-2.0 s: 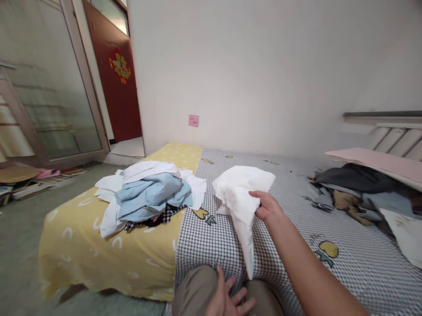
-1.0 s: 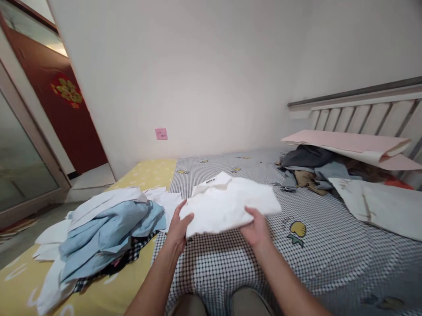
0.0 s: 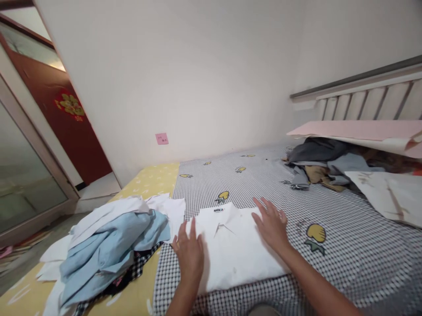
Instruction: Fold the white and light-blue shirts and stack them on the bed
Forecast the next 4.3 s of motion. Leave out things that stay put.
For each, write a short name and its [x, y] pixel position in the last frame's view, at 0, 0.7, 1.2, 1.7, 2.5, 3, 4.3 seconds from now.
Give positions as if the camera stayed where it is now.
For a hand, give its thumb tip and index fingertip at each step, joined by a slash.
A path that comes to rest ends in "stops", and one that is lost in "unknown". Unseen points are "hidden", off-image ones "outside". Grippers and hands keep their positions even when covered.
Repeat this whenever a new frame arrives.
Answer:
left hand: [193, 236]/[193, 221] [212, 246]/[210, 232] [209, 245]/[205, 233] [208, 245]/[205, 233] [211, 244]/[205, 228] [214, 245]/[212, 230] [203, 223]/[196, 226]
right hand: [256, 212]/[254, 200] [247, 228]/[244, 218] [247, 227]/[244, 218] [247, 208]/[245, 203] [214, 211]/[218, 216] [223, 202]/[221, 194] [228, 222]/[226, 212]

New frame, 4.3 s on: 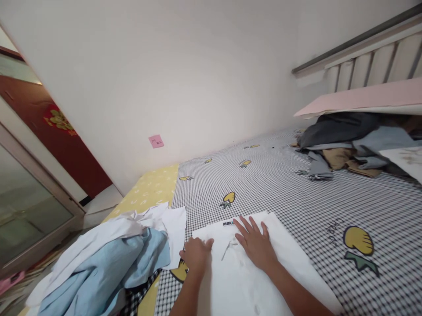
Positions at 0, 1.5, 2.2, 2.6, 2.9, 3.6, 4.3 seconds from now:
left hand: [208, 238]/[200, 242] [216, 267]/[220, 245] outside outside outside outside [186, 271]/[184, 283]
right hand: [238, 233]/[233, 219] [272, 247]/[266, 230] outside/[239, 296] outside/[240, 297] outside/[239, 296] outside/[237, 298] [302, 232]/[301, 234]

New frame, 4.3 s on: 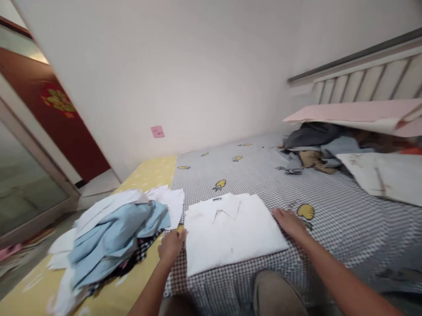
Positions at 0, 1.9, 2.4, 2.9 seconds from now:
white collared shirt: [231, 231] [286, 192] [295, 202] [295, 202]
left hand: [184, 230]/[182, 239] [263, 187]/[254, 183] [230, 205]/[229, 203] [214, 217]/[214, 214]
right hand: [272, 207]/[272, 210] [312, 166]/[309, 160] [357, 187]/[353, 179] [336, 197]/[333, 190]

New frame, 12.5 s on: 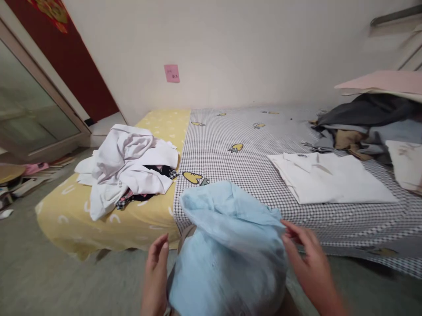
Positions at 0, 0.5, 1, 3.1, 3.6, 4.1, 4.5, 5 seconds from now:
light-blue shirt: [231, 250] [236, 249] [238, 253] [221, 247] [224, 259] [230, 275] [232, 273] [234, 277]
left hand: [167, 242]/[167, 237] [195, 274]/[188, 255] [201, 281]/[201, 278] [164, 247]/[157, 232] [130, 247]/[135, 246] [158, 246]/[154, 236] [179, 261]/[180, 260] [145, 275]/[147, 258]
right hand: [280, 237]/[277, 222] [263, 224]/[258, 228] unknown

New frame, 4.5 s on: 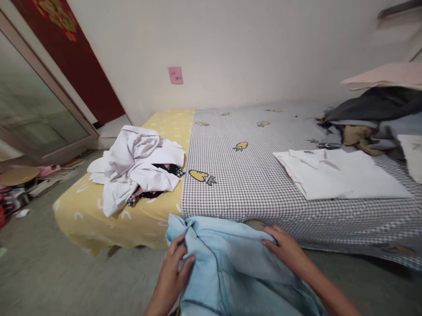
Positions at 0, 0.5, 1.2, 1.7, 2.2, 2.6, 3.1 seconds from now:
light-blue shirt: [241, 268] [242, 274] [239, 284] [239, 296] [233, 204] [226, 197] [226, 197]
left hand: [189, 255]/[189, 254] [156, 269]/[158, 252] [182, 249]/[179, 258] [178, 273]/[175, 264] [169, 138]/[168, 140] [199, 150]/[209, 144] [204, 229]/[199, 223]
right hand: [263, 242]/[261, 238] [291, 251]/[288, 241] [296, 271]/[287, 258] [299, 284]/[281, 265] [295, 138]/[300, 146] [247, 146]/[258, 136] [286, 234]/[279, 233]

